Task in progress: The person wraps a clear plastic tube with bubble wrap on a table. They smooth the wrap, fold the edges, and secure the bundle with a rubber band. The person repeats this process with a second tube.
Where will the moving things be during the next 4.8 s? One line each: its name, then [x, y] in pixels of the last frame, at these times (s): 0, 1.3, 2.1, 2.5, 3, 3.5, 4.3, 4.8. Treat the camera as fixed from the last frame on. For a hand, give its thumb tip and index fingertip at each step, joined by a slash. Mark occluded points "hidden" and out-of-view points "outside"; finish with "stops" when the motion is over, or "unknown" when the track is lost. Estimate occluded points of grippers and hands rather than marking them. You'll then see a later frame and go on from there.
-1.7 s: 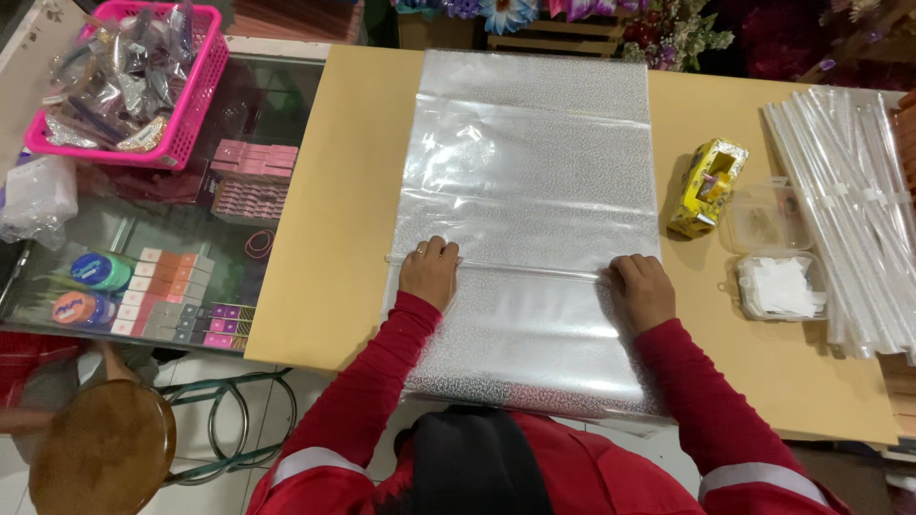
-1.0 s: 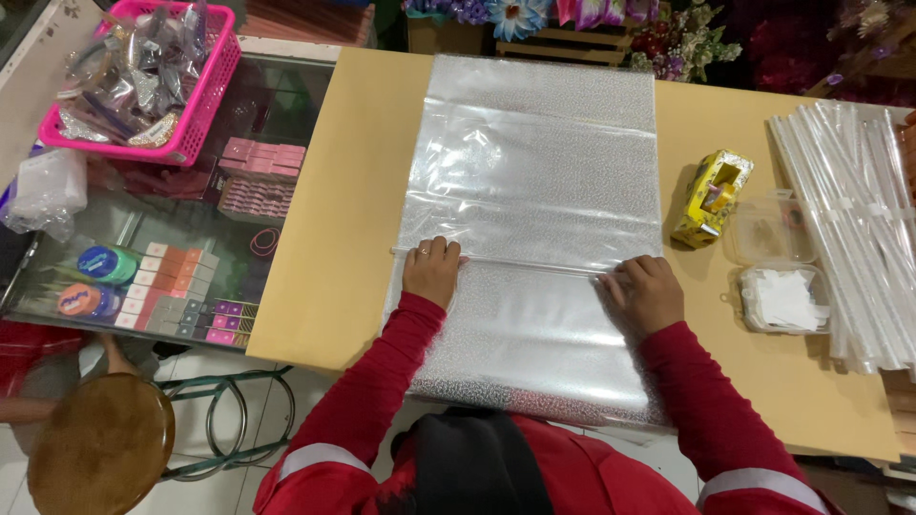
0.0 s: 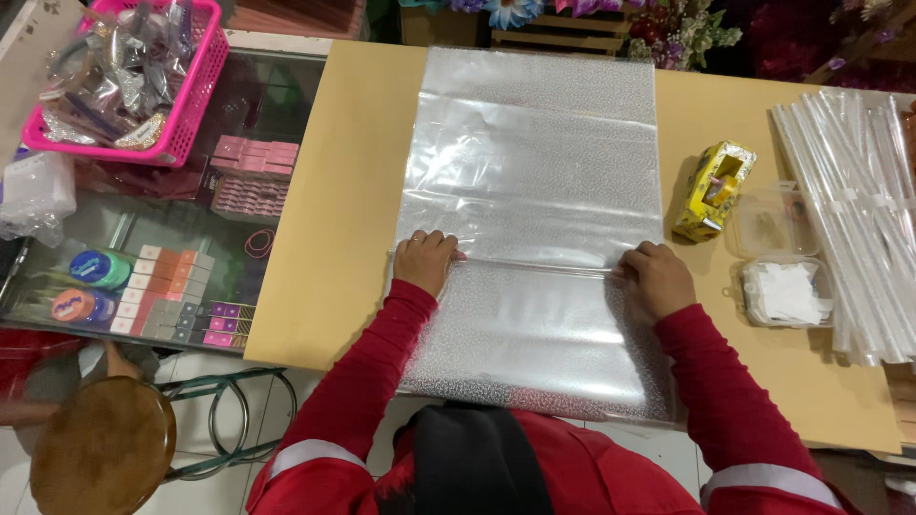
clear patterned plastic wrapping sheet: [530, 212] [528, 202] [527, 214] [524, 214] [526, 208] [526, 198] [531, 233] [529, 234]
left hand: [456, 253]/[449, 251] [470, 236]/[456, 232] [465, 246]/[455, 241] [472, 248]/[459, 243] [475, 231]/[465, 227] [480, 229]/[463, 223] [467, 247]/[461, 245] [474, 257]/[461, 246]
right hand: [627, 274]/[622, 267] [621, 255]/[621, 251] [624, 267]/[626, 261] [617, 268]/[620, 261] [615, 251]/[618, 250] [620, 248]/[620, 240] [630, 269]/[622, 260] [625, 264]/[627, 253]

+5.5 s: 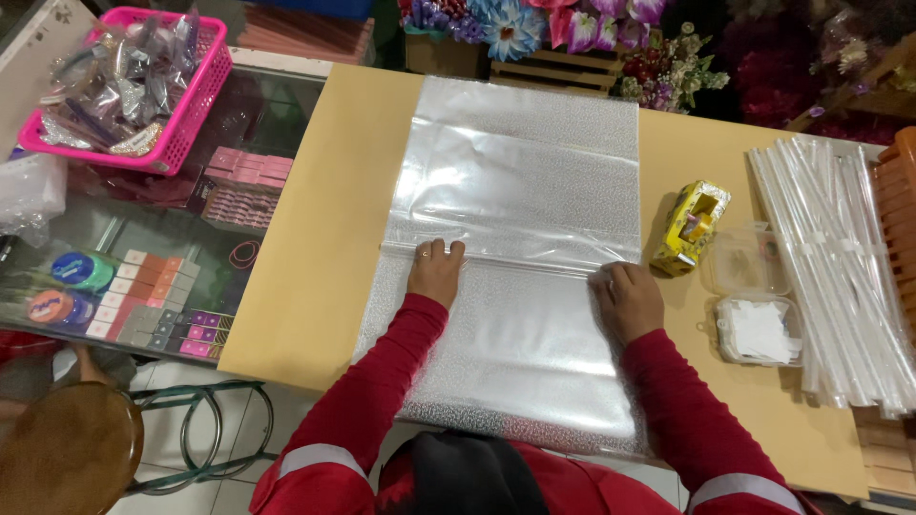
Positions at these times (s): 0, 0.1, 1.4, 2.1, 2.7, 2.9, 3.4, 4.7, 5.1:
clear patterned plastic wrapping sheet: [512, 248] [513, 246] [513, 224] [514, 231] [496, 240] [512, 225] [466, 181] [430, 200] [425, 192]
left hand: [462, 256]/[451, 251] [463, 250]/[450, 251] [476, 222]/[468, 215] [477, 232]/[479, 221] [516, 246]/[505, 240] [515, 228]/[507, 231] [447, 159]/[464, 169] [419, 182]/[437, 193] [417, 179]/[435, 192]
right hand: [599, 280]/[602, 271] [603, 270]/[604, 265] [584, 241]/[592, 229] [585, 252]/[608, 243] [586, 240]/[610, 223] [611, 207]/[637, 173] [569, 288]/[548, 279] [542, 303]/[536, 300] [547, 317]/[526, 302]

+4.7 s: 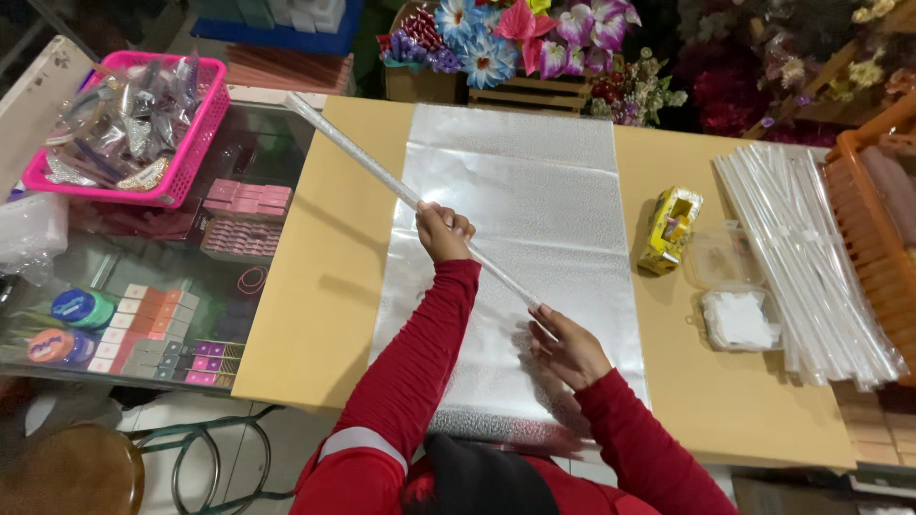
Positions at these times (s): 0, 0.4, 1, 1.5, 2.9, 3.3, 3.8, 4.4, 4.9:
clear patterned plastic wrapping sheet: [432, 216] [427, 209] [435, 211] [432, 214] [494, 273] [487, 282] [471, 258] [496, 293] [478, 283]
left hand: [422, 200]/[438, 210] [419, 198]/[436, 209] [421, 193]/[439, 197] [421, 198]/[437, 201] [490, 281]/[495, 286] [481, 291]/[485, 300] [465, 271]/[462, 263] [487, 299]/[491, 311] [476, 294]/[475, 292]
right hand: [542, 307]/[536, 305] [548, 320]/[526, 308] [521, 351]/[515, 318] [527, 353]/[525, 310] [624, 214]/[643, 176] [619, 194]/[633, 168] [604, 199]/[607, 180] [627, 201]/[633, 173] [601, 202]/[613, 179]

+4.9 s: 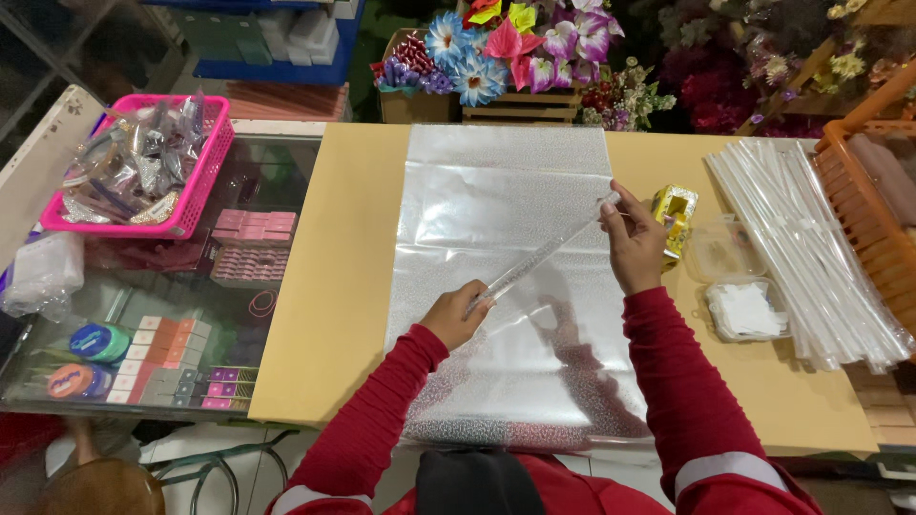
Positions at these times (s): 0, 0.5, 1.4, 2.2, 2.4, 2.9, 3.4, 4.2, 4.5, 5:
clear patterned plastic wrapping sheet: [490, 293] [494, 301] [502, 309] [509, 314] [515, 303] [547, 282] [555, 282] [560, 274] [561, 274] [567, 270]
small white paper slip: hidden hidden hidden hidden [753, 289] [667, 257] [615, 283] [577, 283] [571, 277] [568, 270]
left hand: [487, 305]/[486, 303] [497, 312]/[492, 310] [509, 312]/[498, 308] [519, 315]/[507, 311] [521, 307]/[510, 305] [544, 296]/[540, 296] [556, 291]/[553, 295] [564, 280]/[558, 282] [567, 280]/[560, 282] [564, 279]/[556, 271]
right hand: [603, 206]/[613, 182] [610, 210]/[622, 192] [682, 272]/[687, 263] [743, 298]/[748, 302] [754, 298]/[754, 297] [654, 272]/[656, 277] [612, 276]/[614, 274] [582, 283]/[580, 281] [583, 280]/[581, 279] [576, 276]/[579, 272]

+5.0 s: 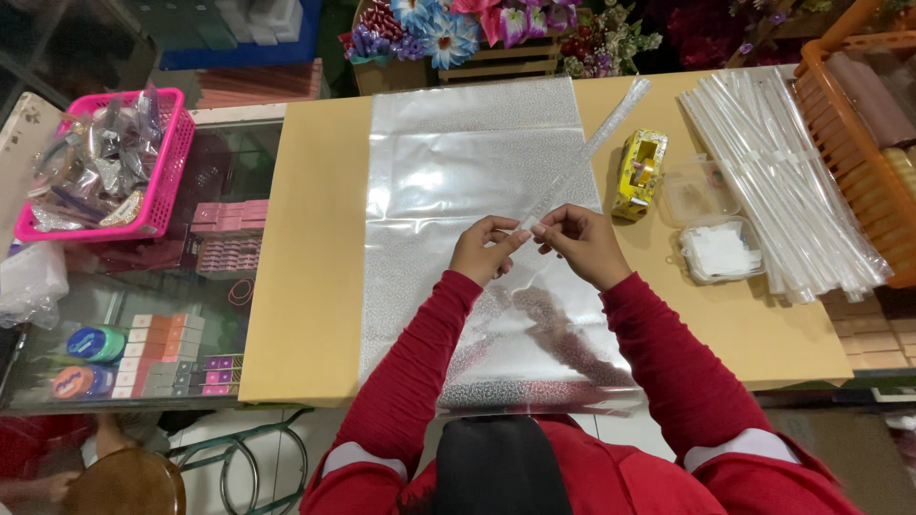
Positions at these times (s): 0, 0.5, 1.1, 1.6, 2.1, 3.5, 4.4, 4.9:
clear patterned plastic wrapping sheet: [528, 226] [525, 232] [527, 214] [537, 216] [547, 223] [520, 206] [527, 222] [515, 215]
small white paper slip: [530, 226] [526, 231] [527, 214] [534, 206] [547, 219] [520, 206] [528, 221] [516, 214]
left hand: [524, 235]/[519, 229] [527, 231]/[523, 232] [529, 221]/[518, 219] [540, 220]/[536, 225] [548, 226]/[545, 220] [515, 215]/[514, 208] [526, 224]/[524, 225] [513, 217]/[509, 215]
right hand: [537, 231]/[540, 227] [536, 226]/[541, 224] [536, 209]/[558, 187] [548, 215]/[548, 194] [553, 213]/[549, 185] [523, 206]/[533, 183] [550, 212]/[556, 198] [642, 198]/[646, 201]

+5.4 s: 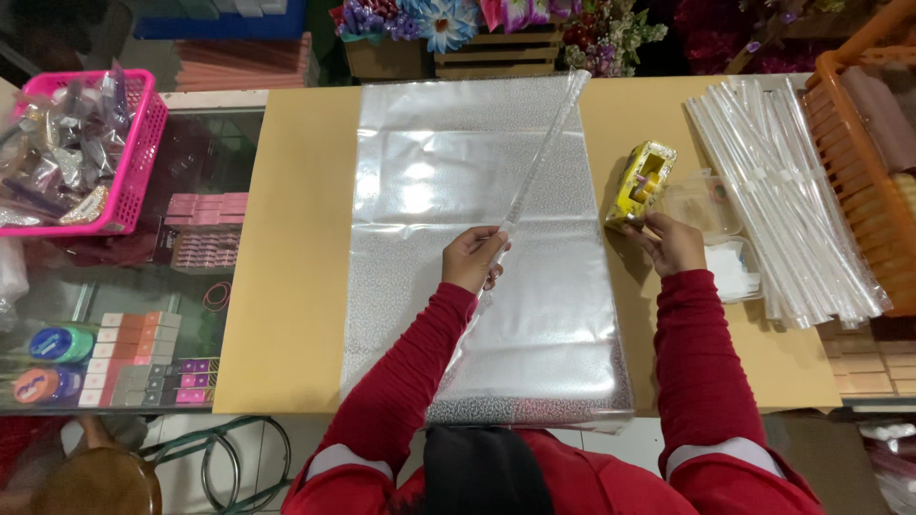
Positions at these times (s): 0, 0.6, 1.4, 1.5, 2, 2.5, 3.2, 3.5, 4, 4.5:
piece of clear tape: hidden hidden hidden hidden [548, 232] [511, 235] [504, 229] [500, 235] [503, 237] hidden
left hand: [506, 237]/[502, 234] [504, 244]/[501, 241] [506, 247]/[500, 244] [504, 247]/[499, 244] [501, 235]/[495, 232] [496, 235]/[490, 231] [494, 239]/[489, 235] [487, 241]/[483, 235] [487, 241]/[490, 234] [502, 255]/[504, 250]
right hand: [647, 210]/[647, 217] [634, 222]/[635, 231] [635, 221]/[635, 228] [631, 222]/[633, 229] [556, 219]/[555, 220] [514, 232]/[526, 199] [506, 230]/[527, 203] [509, 239]/[510, 217] [510, 239]/[513, 218] [509, 224]/[514, 211]

